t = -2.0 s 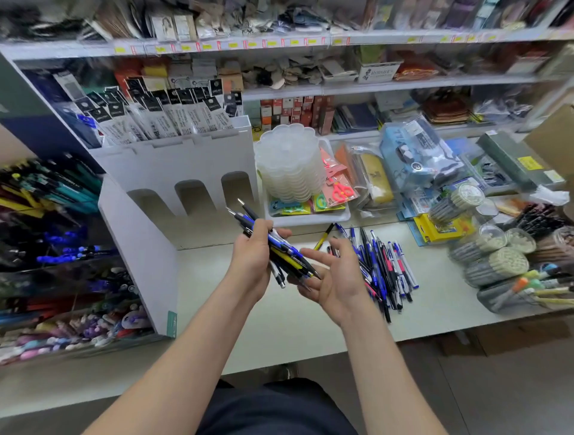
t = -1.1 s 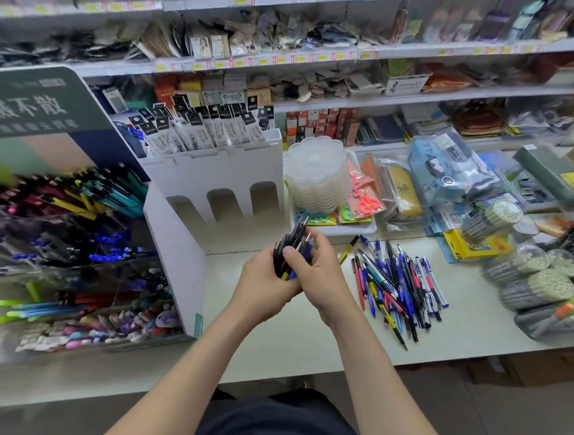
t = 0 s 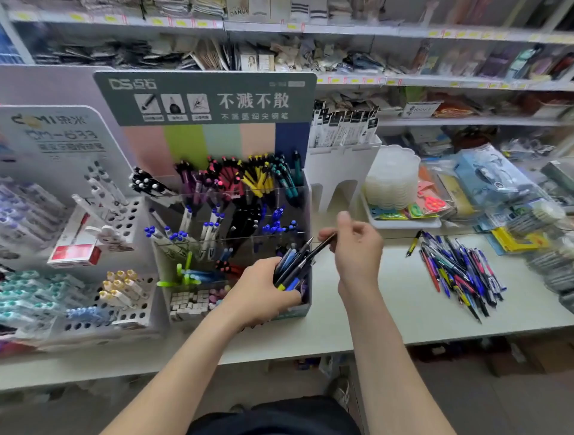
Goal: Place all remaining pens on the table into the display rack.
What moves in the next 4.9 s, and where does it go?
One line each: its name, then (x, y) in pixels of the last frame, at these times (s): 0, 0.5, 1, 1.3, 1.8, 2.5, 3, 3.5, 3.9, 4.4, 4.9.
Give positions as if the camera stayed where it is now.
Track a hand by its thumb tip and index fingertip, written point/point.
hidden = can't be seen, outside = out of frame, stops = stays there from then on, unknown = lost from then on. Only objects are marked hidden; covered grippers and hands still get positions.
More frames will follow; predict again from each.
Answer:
first bunch of assorted pens: (289, 268) (257, 263) (265, 250) (256, 239) (248, 235) (248, 236) (248, 234) (257, 234) (259, 243) (259, 236) (217, 230)
black pens: (321, 247) (287, 248) (304, 251) (326, 245) (314, 256) (321, 207) (291, 199) (288, 211) (291, 211) (287, 206) (271, 176)
left hand: (299, 292)/(294, 284) (268, 284)/(259, 276) (274, 276)/(266, 269) (266, 260)/(262, 256) (263, 257)/(253, 251) (269, 248)/(259, 246) (266, 247)/(253, 248) (276, 249)/(260, 237) (272, 258)/(264, 224) (264, 256)/(256, 220) (226, 247)/(216, 220)
right hand: (343, 213)/(337, 225) (261, 248)/(271, 252) (282, 232)/(281, 235) (304, 223)/(310, 226) (300, 244)/(292, 249) (328, 186)/(325, 196) (272, 208)/(273, 219) (259, 225)/(263, 219) (264, 227)/(263, 220) (261, 217)/(259, 230) (259, 182)/(254, 199)

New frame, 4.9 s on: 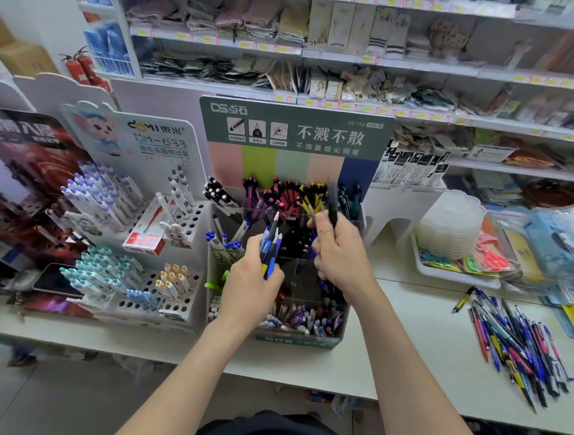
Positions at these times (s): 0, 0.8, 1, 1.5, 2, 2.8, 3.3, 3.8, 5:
first bunch of assorted pens: (270, 248) (255, 244) (254, 244) (253, 245) (266, 248) (301, 262) (303, 266) (306, 268) (287, 259)
dark blue pens: hidden hidden hidden hidden hidden (324, 236) (342, 244) (393, 238) hidden
left hand: (275, 266)/(271, 239) (263, 261)/(257, 241) (262, 262)/(255, 243) (265, 259)/(258, 249) (286, 259)/(284, 248) (330, 281)/(323, 258) (316, 259)/(317, 276) (319, 266)/(322, 279) (291, 235)/(302, 235)
right hand: (320, 212)/(311, 227) (309, 244)/(306, 234) (307, 241)/(304, 227) (290, 231)/(283, 221) (285, 231)/(282, 234) (309, 240)/(315, 251) (347, 233)/(334, 238) (398, 222)/(381, 223) (300, 266)/(315, 271)

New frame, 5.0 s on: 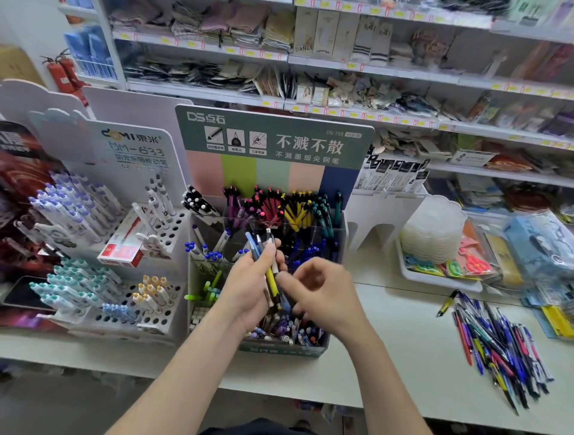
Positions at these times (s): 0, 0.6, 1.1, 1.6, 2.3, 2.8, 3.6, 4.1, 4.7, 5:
first bunch of assorted pens: (268, 269) (260, 275) (234, 272) (231, 267) (194, 241) (185, 228) hidden hidden hidden hidden
white pen with black grip: (272, 246) (265, 257) (291, 254) (239, 288) (228, 206) hidden hidden hidden hidden hidden
yellow and black pen: (272, 283) (265, 279) hidden hidden hidden hidden (263, 219) (303, 206) hidden hidden
light blue pen: (255, 248) (250, 257) (221, 250) (220, 242) (193, 241) (185, 230) (225, 237) (266, 235) (250, 242) (262, 262)
left hand: (272, 244)/(283, 244) (262, 254)/(275, 243) (222, 241)/(238, 250) (224, 241)/(264, 255) (189, 235)/(204, 217) (188, 223)/(196, 206) (228, 223)/(242, 212) (261, 215)/(275, 203) (248, 235)/(237, 219) (228, 249)/(235, 250)
right hand: (279, 277)/(295, 282) (277, 283)/(277, 277) (321, 243)/(309, 242) (236, 256)/(239, 255) (239, 211)/(241, 207) (206, 197)/(204, 188) (290, 218)/(283, 218) (303, 205)/(302, 203) (272, 256)/(264, 254) (253, 275)/(254, 267)

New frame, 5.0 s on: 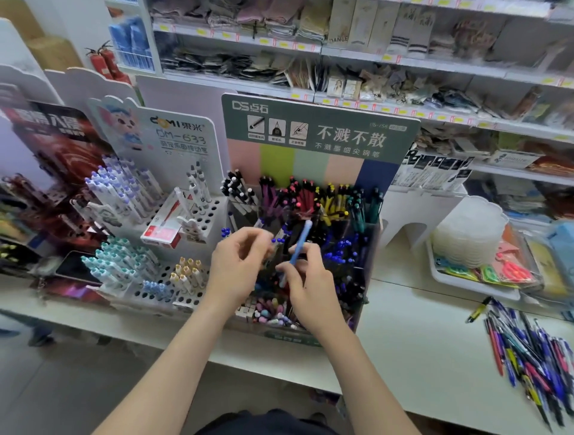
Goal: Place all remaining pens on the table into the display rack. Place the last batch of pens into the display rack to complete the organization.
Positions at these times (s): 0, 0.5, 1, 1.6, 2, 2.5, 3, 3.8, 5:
light blue pen: (297, 251) (255, 274) hidden hidden hidden hidden hidden hidden hidden
second bunch of assorted pens: (515, 352) (515, 352) (515, 352) (515, 352) (515, 352) (515, 352) (515, 352) (502, 340) (471, 335)
yellow and black pen: (479, 309) (479, 309) (479, 309) (479, 309) (479, 309) (479, 309) (482, 311) (469, 333) hidden
yellow and black pen: (535, 401) (535, 401) (535, 401) (535, 401) (535, 401) (535, 401) (529, 386) (482, 346) hidden
left hand: (265, 236)/(272, 238) (242, 290)/(245, 263) (261, 294)/(265, 265) (248, 285)/(251, 263) (309, 294)/(314, 289) (460, 321)/(465, 325) (477, 334)/(483, 329) (467, 342)/(471, 330) (477, 328)/(464, 323)
right hand: (287, 264)/(289, 256) (263, 269)/(259, 257) (279, 300)/(277, 274) (271, 294)/(273, 265) (344, 294)/(329, 281) (482, 327)/(471, 320) (532, 386)/(538, 389) (507, 354)/(528, 348) (469, 358)/(487, 344)

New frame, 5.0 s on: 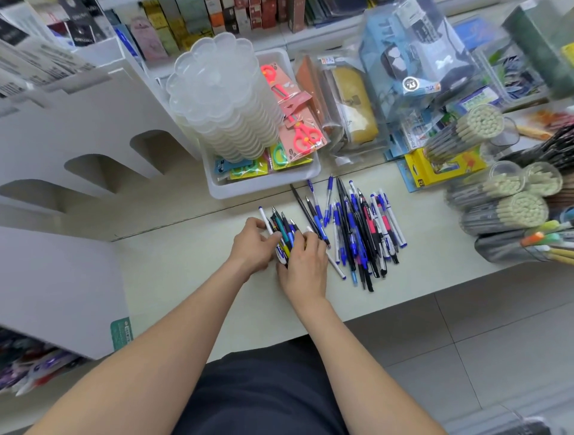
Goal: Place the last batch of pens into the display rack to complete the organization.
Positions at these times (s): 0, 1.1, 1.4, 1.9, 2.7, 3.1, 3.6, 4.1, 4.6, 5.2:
second bunch of assorted pens: (286, 235) (274, 234) (271, 231) (285, 253) (314, 218) (332, 216) (292, 221) (252, 235) (239, 253) (193, 222)
yellow and black pen: hidden hidden hidden hidden (280, 236) (276, 232) (243, 244) hidden hidden hidden
red pen: hidden hidden hidden hidden hidden (327, 217) (280, 223) (242, 237) (201, 248) (143, 225)
white pen with blue cap: (268, 224) (252, 245) (252, 245) (252, 245) (252, 245) (282, 238) (241, 240) (235, 257) hidden hidden
left hand: (278, 233)/(267, 232) (251, 264)/(245, 262) (250, 285)/(252, 279) (264, 226)/(274, 245) (283, 247)/(267, 246) (264, 254)/(263, 240) (244, 254)/(252, 250) (275, 240)/(270, 244) (243, 234)/(245, 244) (191, 211)/(198, 215)
right hand: (282, 267)/(298, 241) (294, 249)/(289, 244) (289, 252)/(287, 232) (284, 267)/(287, 260) (294, 226)/(306, 235) (312, 223)/(320, 231) (283, 226)/(292, 228) (251, 268)/(271, 212) (259, 271)/(245, 248) (285, 220)/(262, 242)

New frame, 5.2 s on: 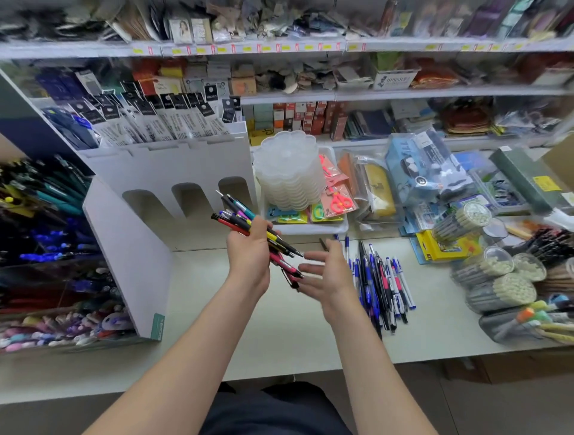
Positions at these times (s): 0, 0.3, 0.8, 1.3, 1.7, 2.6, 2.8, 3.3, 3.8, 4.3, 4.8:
second bunch of assorted pens: (258, 235) (273, 223) (279, 218) (258, 273) (206, 272) outside outside outside outside outside outside
red pen: (231, 225) (258, 216) (266, 215) (256, 258) (211, 265) outside hidden hidden hidden hidden hidden
left hand: (264, 224)/(266, 228) (292, 227)/(281, 211) (299, 231)/(295, 231) (285, 290)/(279, 286) (224, 291)/(221, 284) outside outside outside outside outside outside
right hand: (324, 245)/(303, 261) (301, 259)/(289, 254) (302, 240)/(274, 233) (275, 244)/(264, 233) (213, 236)/(210, 228) (13, 284)/(8, 272) (15, 296)/(14, 280) (23, 297)/(22, 274) outside outside outside

